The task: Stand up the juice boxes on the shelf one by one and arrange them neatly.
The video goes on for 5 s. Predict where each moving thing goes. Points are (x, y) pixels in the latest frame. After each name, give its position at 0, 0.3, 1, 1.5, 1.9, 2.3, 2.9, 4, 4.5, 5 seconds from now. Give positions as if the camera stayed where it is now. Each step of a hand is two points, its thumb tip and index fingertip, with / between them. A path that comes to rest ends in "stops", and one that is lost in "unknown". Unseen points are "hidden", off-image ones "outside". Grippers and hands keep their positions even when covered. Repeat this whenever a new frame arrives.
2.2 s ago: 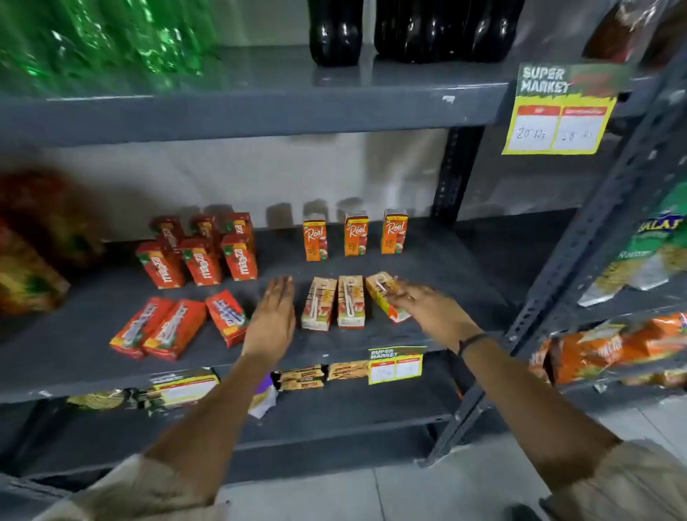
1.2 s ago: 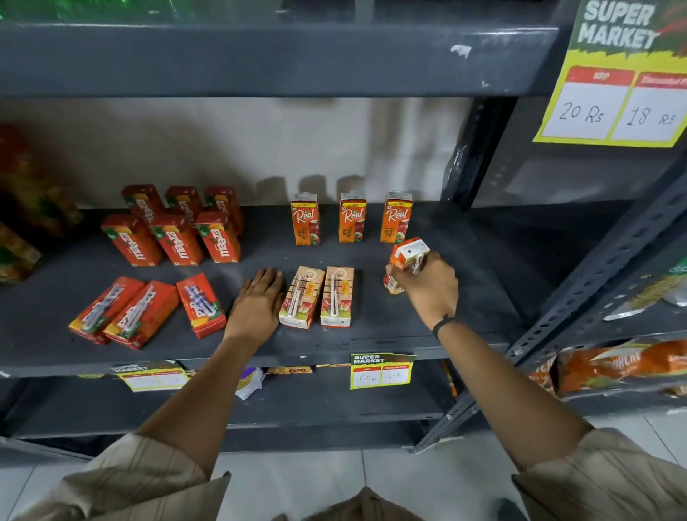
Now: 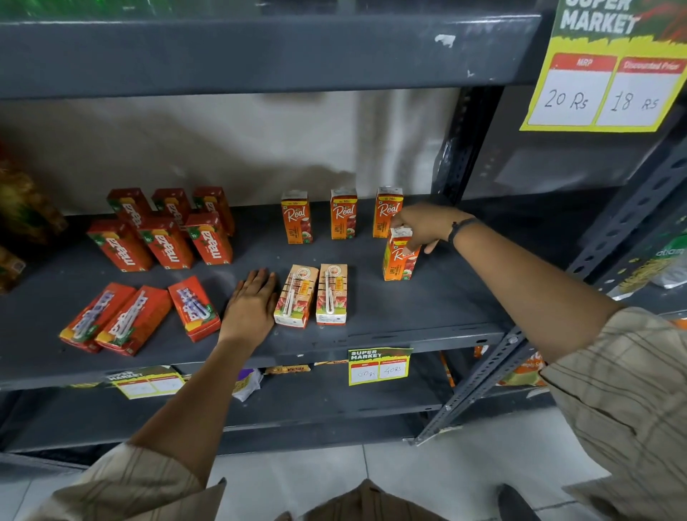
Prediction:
small orange Real juice box: (332, 293) (332, 293) (336, 274) (348, 262) (348, 268) (357, 269) (355, 254) stops
small orange Real juice box: (296, 295) (296, 295) (296, 295) (296, 295) (296, 295) (296, 295) (296, 295) (288, 269) (299, 262) (303, 265)
right hand: (410, 250)/(390, 228) (384, 241)/(377, 209) (348, 303)/(326, 307) (328, 251)/(357, 237) (321, 241)/(353, 248) (327, 249)/(357, 242) (352, 251)/(339, 228) (295, 290)/(282, 251) (271, 259)/(302, 239) (271, 246)/(307, 233)

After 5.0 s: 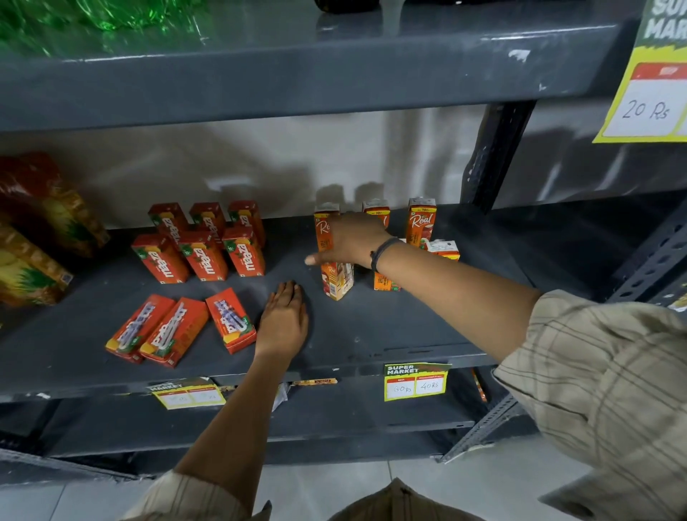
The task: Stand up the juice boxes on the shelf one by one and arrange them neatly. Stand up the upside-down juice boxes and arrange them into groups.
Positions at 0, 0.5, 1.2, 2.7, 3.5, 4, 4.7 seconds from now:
small orange Real juice box: (337, 277) (332, 278) (330, 273) (280, 274) stops
red Maaza juice box: (231, 320) (231, 320) (231, 320) (192, 305) (182, 317) (149, 317) (121, 310)
left hand: (301, 302)/(294, 281) (300, 302)/(294, 281) (299, 309)/(297, 286) (116, 325)/(127, 309) stops
right hand: (307, 259)/(341, 245) (318, 263)/(337, 257) (306, 247)/(309, 226) (220, 314)/(220, 282) (217, 280)/(240, 273) (209, 284)/(226, 288) (211, 293)/(216, 249)

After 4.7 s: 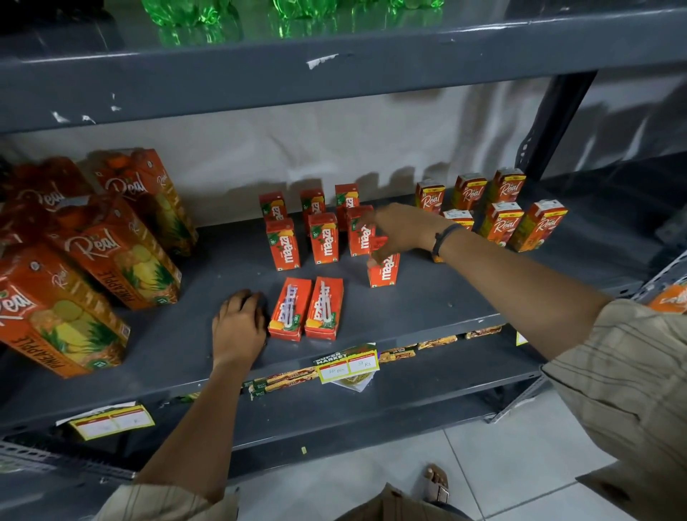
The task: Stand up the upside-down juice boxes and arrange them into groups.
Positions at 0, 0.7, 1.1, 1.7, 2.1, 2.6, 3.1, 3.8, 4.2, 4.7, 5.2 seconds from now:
red Maaza juice box: (324, 307) (321, 321) (322, 298) (337, 284) (335, 282) (329, 273) (333, 270) (305, 267) stops
red Maaza juice box: (290, 308) (290, 308) (290, 308) (290, 308) (290, 308) (290, 308) (290, 308) (295, 291) (290, 287) stops
left hand: (257, 313)/(257, 296) (257, 313)/(257, 297) (256, 313)/(256, 297) (257, 312)/(257, 297) (256, 312)/(256, 294) (256, 312)/(255, 294) (256, 313)/(256, 295) (236, 327)/(229, 304) stops
right hand: (372, 263)/(358, 225) (327, 318)/(303, 327) (330, 300)/(301, 291) (310, 260)/(344, 248) (318, 271)/(333, 251) (334, 258)/(338, 251) (341, 265)/(327, 238) (282, 327)/(271, 333) (277, 283)/(275, 259) (258, 269)/(285, 259) (265, 269)/(282, 259)

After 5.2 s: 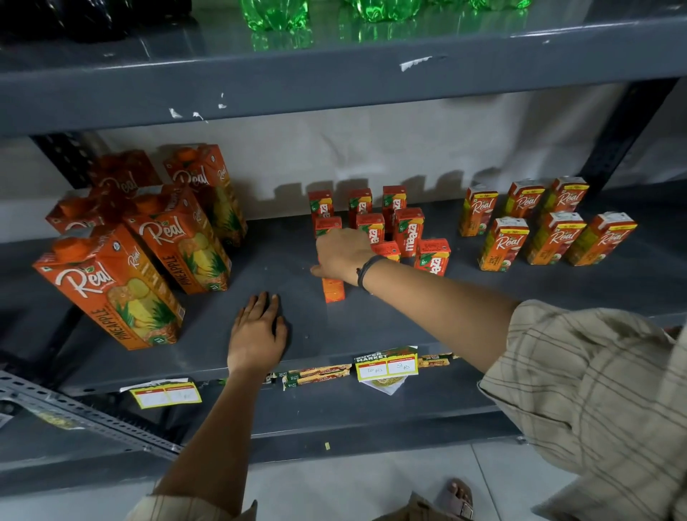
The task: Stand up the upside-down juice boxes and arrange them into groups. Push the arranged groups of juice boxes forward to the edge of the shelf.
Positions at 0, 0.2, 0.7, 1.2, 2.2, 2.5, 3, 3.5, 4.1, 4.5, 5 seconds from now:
red Maaza juice box: (432, 259) (432, 259) (432, 259) (432, 259) (419, 259) (415, 262) (412, 263) (414, 284) (415, 304) stops
red Maaza juice box: (388, 252) (388, 252) (388, 252) (388, 252) (419, 249) (406, 253) (396, 260) (392, 285) (385, 308) stops
red Maaza juice box: (333, 283) (331, 276) (330, 273) (330, 273) (349, 271) (349, 271) (349, 272) (348, 293) (349, 309) stops
left hand: (279, 316)/(274, 295) (279, 317)/(274, 295) (279, 317)/(273, 294) (291, 281)/(287, 281) (361, 285)/(344, 273) (365, 296)/(357, 269) (371, 300)/(355, 271) (373, 322)/(354, 296) (376, 342)/(358, 312) (356, 342)/(332, 316) (456, 355)/(458, 344)
right hand: (314, 264)/(330, 256) (330, 262)/(314, 243) (332, 252)/(330, 213) (483, 249)/(474, 243) (401, 276)/(407, 254) (399, 297)/(403, 256) (387, 292)/(393, 267) (387, 312)/(394, 290) (388, 331)/(401, 307) (417, 337)/(425, 296) (522, 311)/(519, 300)

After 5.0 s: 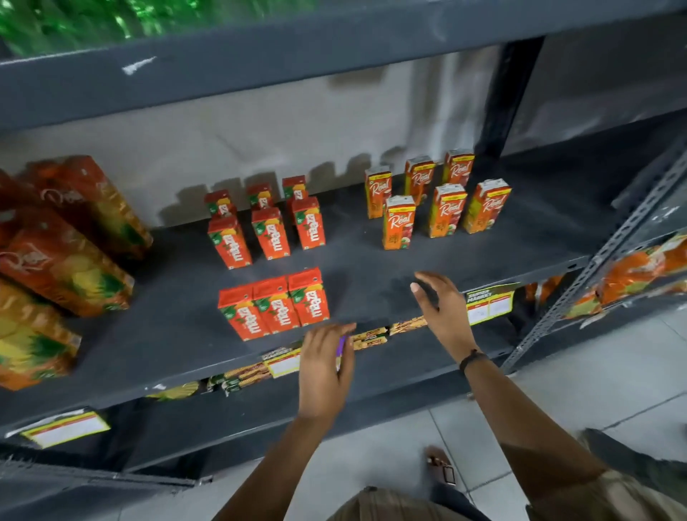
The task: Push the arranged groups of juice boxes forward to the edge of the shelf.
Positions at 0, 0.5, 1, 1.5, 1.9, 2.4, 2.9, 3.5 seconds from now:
small orange Real juice box: (486, 206) (486, 206) (481, 207) (473, 209) (470, 208) (475, 216) (496, 242) (499, 242)
small orange Real juice box: (447, 211) (447, 211) (447, 211) (445, 212) (444, 211) (449, 222) (466, 250) (468, 250)
small orange Real juice box: (398, 222) (398, 222) (408, 216) (418, 214) (417, 215) (421, 226) (436, 256) (438, 255)
left hand: (348, 337)/(352, 326) (400, 247)/(365, 224) (418, 233)/(394, 215) (436, 237)/(414, 212) (440, 236)/(416, 214) (447, 247)/(420, 226) (461, 278)/(434, 258) (463, 276)/(418, 239)
right hand: (415, 285)/(414, 274) (497, 233)/(522, 210) (475, 224)/(480, 215) (466, 237)/(466, 205) (451, 236)/(452, 212) (453, 243)/(454, 222) (475, 270)/(474, 246) (477, 273)/(479, 242)

